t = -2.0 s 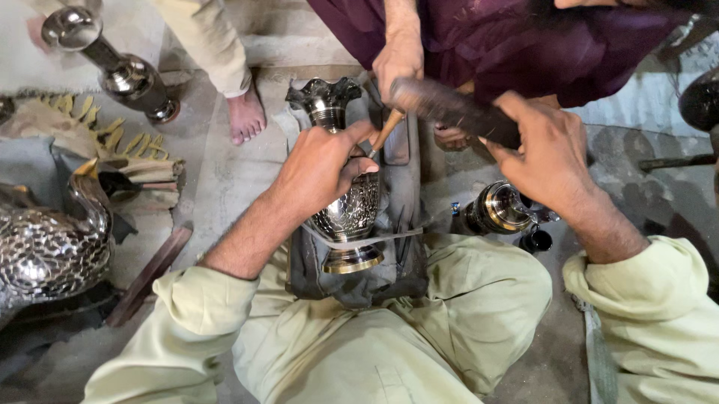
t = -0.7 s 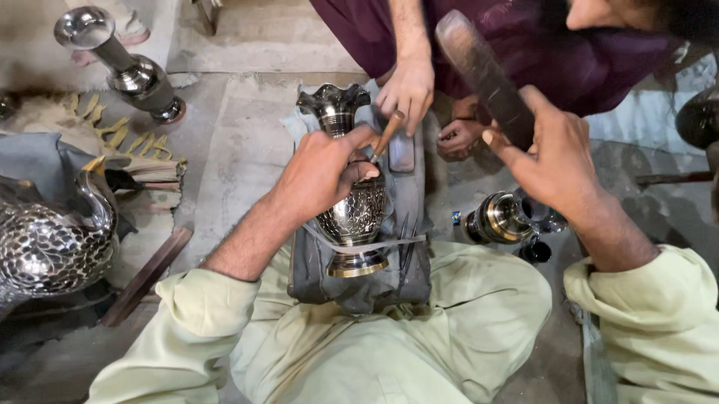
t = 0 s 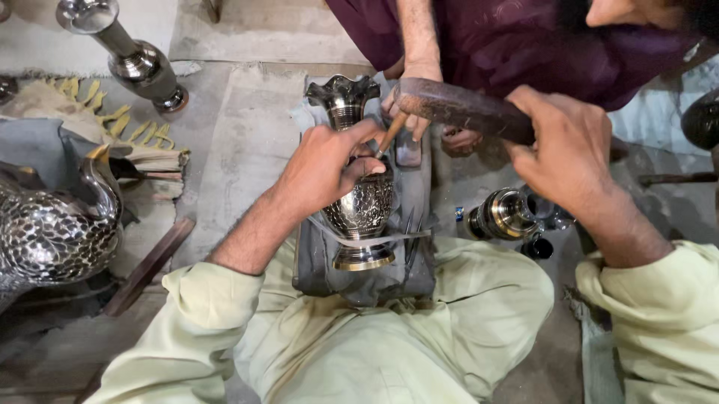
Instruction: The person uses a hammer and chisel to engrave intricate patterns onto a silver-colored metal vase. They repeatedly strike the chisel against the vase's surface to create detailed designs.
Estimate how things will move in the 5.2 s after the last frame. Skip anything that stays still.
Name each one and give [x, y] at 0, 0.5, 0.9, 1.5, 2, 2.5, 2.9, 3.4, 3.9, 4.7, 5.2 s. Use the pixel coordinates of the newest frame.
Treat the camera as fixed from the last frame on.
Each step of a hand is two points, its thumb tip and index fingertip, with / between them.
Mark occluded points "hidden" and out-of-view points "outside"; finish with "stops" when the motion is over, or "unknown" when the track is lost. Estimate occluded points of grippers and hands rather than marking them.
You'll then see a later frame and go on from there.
dark wooden mallet stick: [483, 117] [502, 75] [500, 78] [500, 72] [493, 105] [489, 66] [488, 65] [489, 96] [470, 65] [454, 71] [476, 79]
small chisel with brown handle: [388, 138] [382, 140] [380, 140] [378, 141] [373, 138] [369, 140] [367, 141] [363, 144] [360, 146] [350, 150] [346, 149]
left hand: [385, 168]/[378, 140] [378, 168]/[374, 137] [377, 168]/[371, 139] [375, 169]/[370, 141] [373, 169]/[365, 141] [356, 164]/[368, 136] [353, 167]/[364, 139] [359, 168]/[358, 142] [356, 171]/[357, 144] [348, 173]/[347, 150] [352, 172]/[345, 149]
right hand: [504, 135]/[511, 110] [491, 125]/[514, 100] [491, 127]/[517, 106] [491, 119]/[513, 93] [503, 128]/[504, 93] [489, 116]/[515, 89] [489, 112]/[511, 85] [493, 110]/[489, 86] [479, 99]/[492, 69] [472, 105]/[476, 66] [476, 105]/[463, 68]

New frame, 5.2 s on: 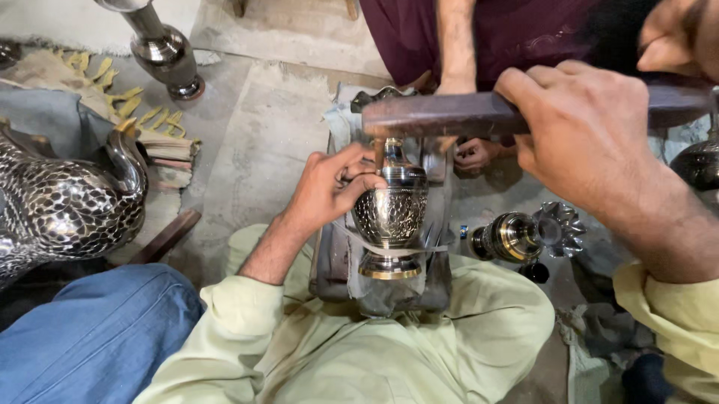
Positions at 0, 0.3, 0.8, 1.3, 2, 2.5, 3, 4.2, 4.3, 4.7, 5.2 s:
dark wooden mallet stick: [522, 112] [512, 99] [511, 102] [507, 95] [482, 82] [488, 88] [486, 74] [428, 60] [475, 74] [473, 104] [505, 134]
small chisel with brown handle: [379, 159] [377, 160] [373, 155] [369, 155] [362, 160] [360, 155] [355, 158] [351, 168] [350, 167] [343, 134] [434, 135]
left hand: [380, 182]/[377, 159] [377, 183]/[378, 159] [373, 180]/[377, 157] [368, 176]/[374, 158] [361, 174]/[370, 155] [364, 176]/[366, 158] [354, 175]/[364, 161] [358, 183]/[358, 173] [358, 179]/[354, 174] [358, 161]/[354, 136] [429, 168]/[431, 140]
right hand: [517, 136]/[513, 100] [505, 123]/[507, 89] [500, 128]/[499, 89] [497, 115]/[491, 77] [483, 104]/[479, 65] [492, 111]/[473, 73] [481, 98]/[456, 58] [440, 92]/[421, 36] [475, 104]/[455, 68] [471, 155]/[471, 127] [503, 183]/[499, 165]

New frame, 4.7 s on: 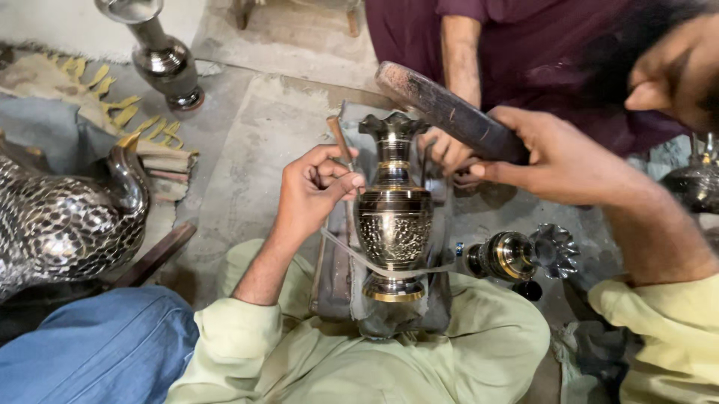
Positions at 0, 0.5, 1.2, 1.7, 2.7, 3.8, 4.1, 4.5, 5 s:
dark wooden mallet stick: [472, 126] [500, 154] [508, 143] [509, 121] [514, 123] [526, 94] [516, 97] [506, 117] [501, 118]
small chisel with brown handle: [344, 149] [433, 153] [427, 155] [423, 154] [423, 153] [414, 157] [414, 154] [411, 155] [406, 156]
left hand: [358, 176]/[355, 152] [427, 185]/[430, 158] [421, 188]/[420, 161] [415, 185]/[418, 157] [415, 186]/[419, 159] [407, 187]/[412, 164] [408, 187]/[412, 164] [405, 184]/[412, 163] [399, 184]/[407, 164]
right hand: [469, 174]/[469, 147] [498, 201]/[494, 183] [515, 169]/[521, 134] [517, 164]/[530, 140] [519, 153]/[532, 128] [517, 147]/[539, 118] [514, 150]/[524, 109] [516, 148]/[528, 120] [516, 148]/[523, 121]

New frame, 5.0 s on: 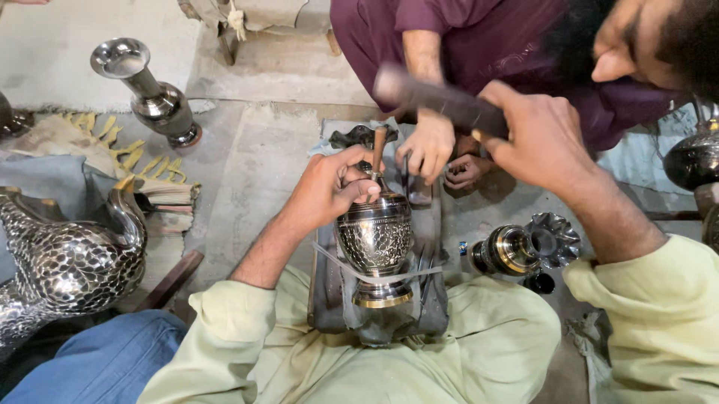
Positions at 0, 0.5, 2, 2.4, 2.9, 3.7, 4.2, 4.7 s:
dark wooden mallet stick: [463, 109] [459, 104] [468, 112] [468, 108] [455, 97] [469, 104] [423, 174] [447, 205]
small chisel with brown handle: [376, 157] [372, 158] [359, 164] [356, 163] [351, 163] [346, 163] [324, 158] [362, 148]
left hand: [373, 185]/[379, 165] [368, 184]/[374, 166] [361, 188]/[366, 170] [357, 188]/[361, 169] [354, 187]/[359, 169] [353, 189]/[353, 171] [339, 167]/[335, 155] [376, 169]/[372, 147]
right hand: [482, 136]/[485, 109] [473, 133]/[479, 105] [470, 128]/[458, 95] [466, 122]/[448, 86] [457, 116]/[439, 81] [471, 126]/[449, 92] [405, 227]/[413, 191] [429, 225]/[429, 212]

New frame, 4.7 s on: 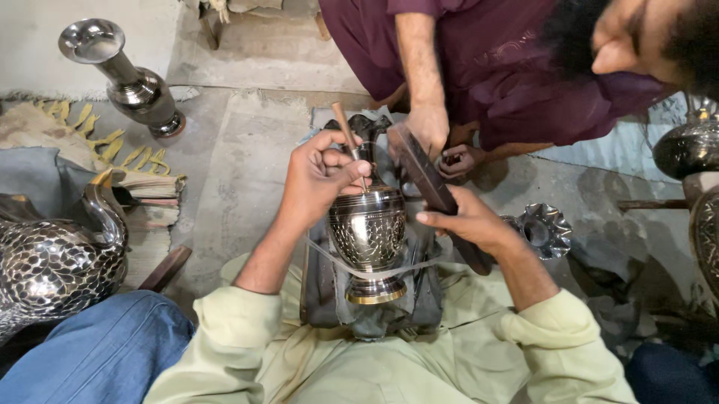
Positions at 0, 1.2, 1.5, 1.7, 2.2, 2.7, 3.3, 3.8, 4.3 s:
dark wooden mallet stick: [438, 196] [470, 97] [467, 120] [467, 116] [467, 111] [463, 94] [467, 92] [476, 121] [454, 102]
small chisel with brown handle: [351, 141] [385, 143] [387, 145] [385, 145] [382, 149] [382, 147] [377, 149] [377, 149] [372, 152]
left hand: [366, 163]/[361, 140] [384, 176]/[380, 150] [387, 180]/[384, 152] [385, 177]/[384, 150] [384, 180]/[382, 155] [382, 180]/[381, 152] [376, 180]/[380, 157] [374, 180]/[377, 158] [372, 181]/[374, 159]
right hand: [421, 217]/[421, 205] [476, 142]/[482, 111] [478, 145]/[481, 110] [474, 140]/[484, 108] [481, 140]/[486, 107] [478, 143]/[482, 114] [479, 140]/[482, 107] [474, 137]/[475, 103] [469, 131]/[475, 101]

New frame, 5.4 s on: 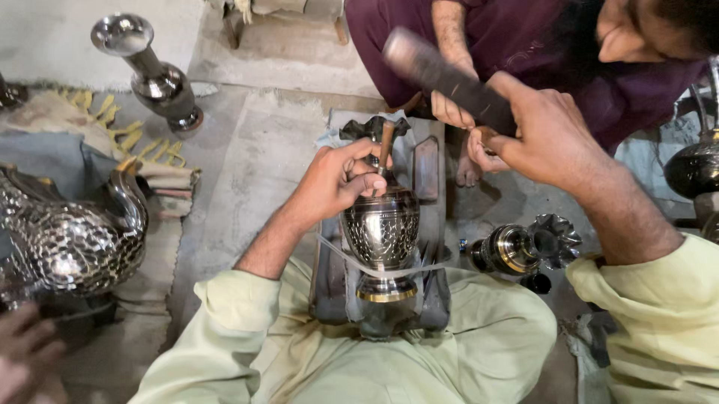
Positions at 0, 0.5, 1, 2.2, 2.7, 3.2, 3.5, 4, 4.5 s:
dark wooden mallet stick: [472, 95] [485, 117] [464, 100] [484, 109] [470, 102] [501, 152] [470, 193] [465, 178] [477, 192]
small chisel with brown handle: [384, 151] [383, 151] [376, 154] [366, 155] [362, 158] [307, 183] [296, 267] [295, 335] [295, 335]
left hand: [376, 179]/[387, 161] [377, 179]/[385, 160] [377, 178]/[382, 160] [370, 180]/[375, 165] [366, 182]/[371, 167] [323, 206]/[318, 189] [290, 286]/[290, 265] [282, 330]/[280, 310] [386, 276]/[391, 259]
right hand: [478, 142]/[484, 106] [480, 137]/[487, 101] [479, 130]/[484, 97] [483, 127]/[471, 91] [481, 123]/[465, 80] [481, 202]/[487, 179] [462, 220]/[479, 195] [456, 195]/[469, 178] [461, 199]/[472, 188]

